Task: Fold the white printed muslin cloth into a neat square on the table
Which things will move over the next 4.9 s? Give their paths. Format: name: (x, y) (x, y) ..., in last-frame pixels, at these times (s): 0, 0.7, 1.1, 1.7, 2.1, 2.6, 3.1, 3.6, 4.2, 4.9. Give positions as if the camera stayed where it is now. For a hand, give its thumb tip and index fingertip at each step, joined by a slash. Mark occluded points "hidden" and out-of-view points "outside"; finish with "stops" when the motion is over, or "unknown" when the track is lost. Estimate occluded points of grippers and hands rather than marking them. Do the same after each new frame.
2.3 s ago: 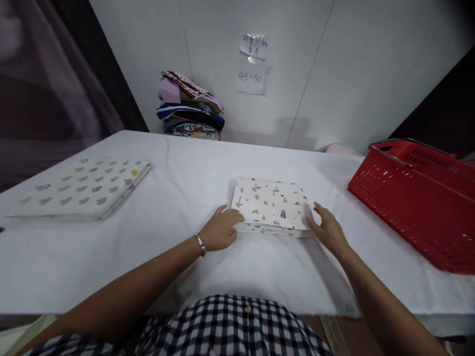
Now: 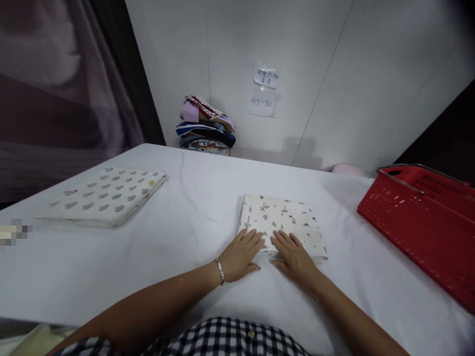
left hand: (262, 269)/(267, 243) (261, 220)/(256, 206) (265, 206)/(258, 194) (259, 211)/(255, 198) (235, 226)/(239, 219) (238, 240)/(239, 242) (239, 245)/(238, 246) (242, 240)/(237, 245) stops
right hand: (275, 260)/(270, 239) (292, 221)/(296, 210) (291, 212)/(295, 202) (294, 215)/(296, 207) (309, 250)/(304, 238) (257, 251)/(251, 243) (247, 241)/(243, 242) (246, 249)/(239, 244) (338, 252)/(331, 249) (320, 245)/(326, 257)

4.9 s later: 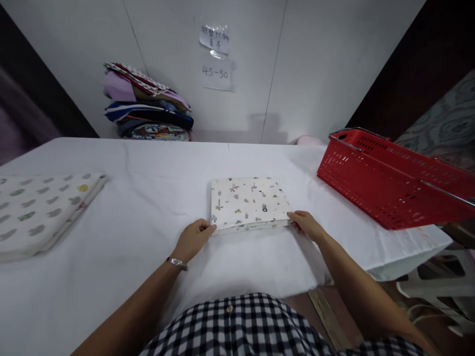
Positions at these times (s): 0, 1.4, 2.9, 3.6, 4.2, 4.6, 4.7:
left hand: (216, 225)/(210, 233) (232, 224)/(234, 221) (234, 226)/(234, 226) (233, 224)/(234, 225) (231, 227)/(233, 229) (236, 229)/(243, 222) (238, 231)/(246, 223)
right hand: (287, 212)/(293, 221) (279, 217)/(274, 215) (279, 219)/(271, 218) (283, 216)/(274, 214) (284, 221)/(277, 219) (283, 224)/(275, 221) (281, 224)/(272, 218)

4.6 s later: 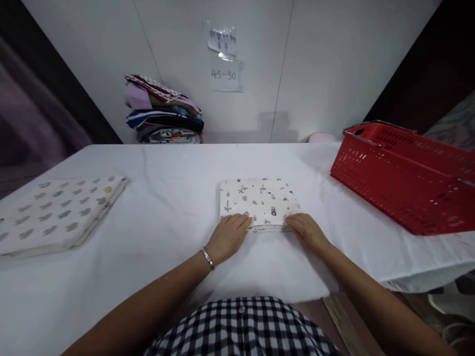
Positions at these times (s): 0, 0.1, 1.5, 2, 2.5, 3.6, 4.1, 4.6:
left hand: (244, 230)/(251, 223) (246, 232)/(254, 224) (243, 203)/(238, 191) (239, 203)/(235, 192) (214, 223)/(218, 220) (213, 243)/(227, 223) (216, 234)/(235, 224) (218, 229)/(234, 220)
right hand: (293, 225)/(284, 223) (290, 226)/(280, 219) (270, 198)/(273, 186) (269, 196)/(271, 186) (255, 222)/(252, 222) (251, 237)/(236, 227) (300, 228)/(289, 216) (300, 223)/(288, 213)

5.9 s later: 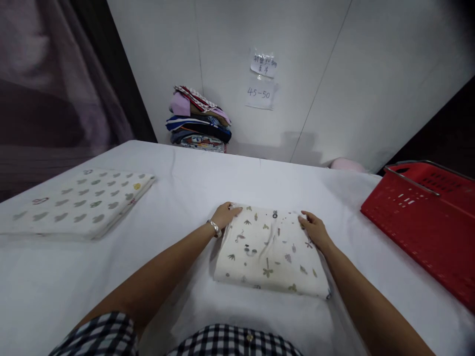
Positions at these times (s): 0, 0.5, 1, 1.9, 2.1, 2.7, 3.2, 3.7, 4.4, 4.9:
white printed muslin cloth: (271, 248) (268, 249) (266, 245) (268, 247) (267, 248) (268, 248) (272, 251) (272, 249) (272, 230) (281, 220)
left hand: (242, 208)/(237, 210) (241, 206)/(236, 209) (255, 229)/(254, 211) (254, 239)/(249, 220) (253, 238)/(248, 219) (259, 232)/(252, 211) (256, 230)/(249, 210) (237, 211)/(227, 202) (243, 226)/(238, 226) (244, 219)/(241, 224)
right hand: (300, 215)/(301, 212) (283, 232)/(282, 216) (265, 247)/(265, 226) (288, 258)/(288, 241) (267, 257)/(265, 237) (266, 243)/(267, 223) (290, 237)/(293, 221) (310, 261)/(320, 242) (283, 206)/(283, 194) (264, 249)/(265, 232)

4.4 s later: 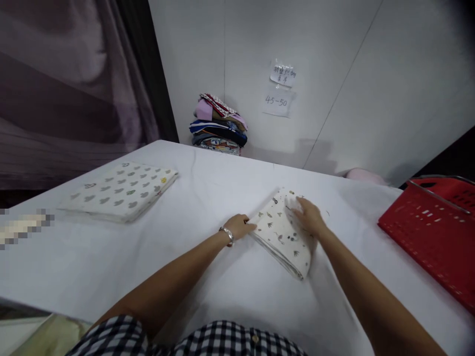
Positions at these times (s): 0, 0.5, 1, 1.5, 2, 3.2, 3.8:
white printed muslin cloth: (284, 232) (293, 223) (290, 240) (290, 239) (290, 237) (296, 236) (297, 236)
left hand: (256, 225)/(250, 225) (256, 218)/(253, 223) (267, 240)/(259, 234) (268, 242)/(263, 232) (267, 242)/(263, 233) (272, 243)/(265, 234) (278, 248)/(269, 238)
right hand: (295, 210)/(296, 198) (275, 248)/(276, 233) (294, 247)/(290, 240) (271, 206)/(275, 197) (269, 203)/(275, 196) (321, 252)/(333, 238) (305, 266)/(305, 252)

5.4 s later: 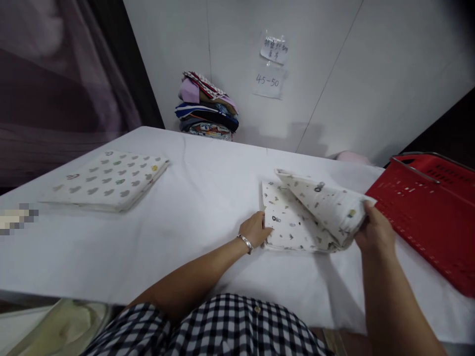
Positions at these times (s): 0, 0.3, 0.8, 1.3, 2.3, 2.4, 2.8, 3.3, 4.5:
white printed muslin cloth: (312, 216) (325, 216) (319, 220) (294, 231) (302, 235) (302, 235) (304, 220) (275, 163) (262, 221)
left hand: (270, 229)/(265, 218) (270, 226)/(263, 213) (274, 218)/(263, 205) (240, 213)/(231, 204) (248, 220)/(254, 203) (249, 223)/(255, 209) (250, 190)/(243, 191) (234, 54)/(222, 58) (224, 248)/(222, 246)
right hand: (365, 203)/(357, 199) (398, 225)/(402, 219) (382, 244)/(393, 244) (370, 270)/(369, 259) (274, 186)/(270, 191) (287, 183)/(284, 186) (323, 160)/(324, 156) (396, 66)/(366, 94) (317, 263)/(309, 259)

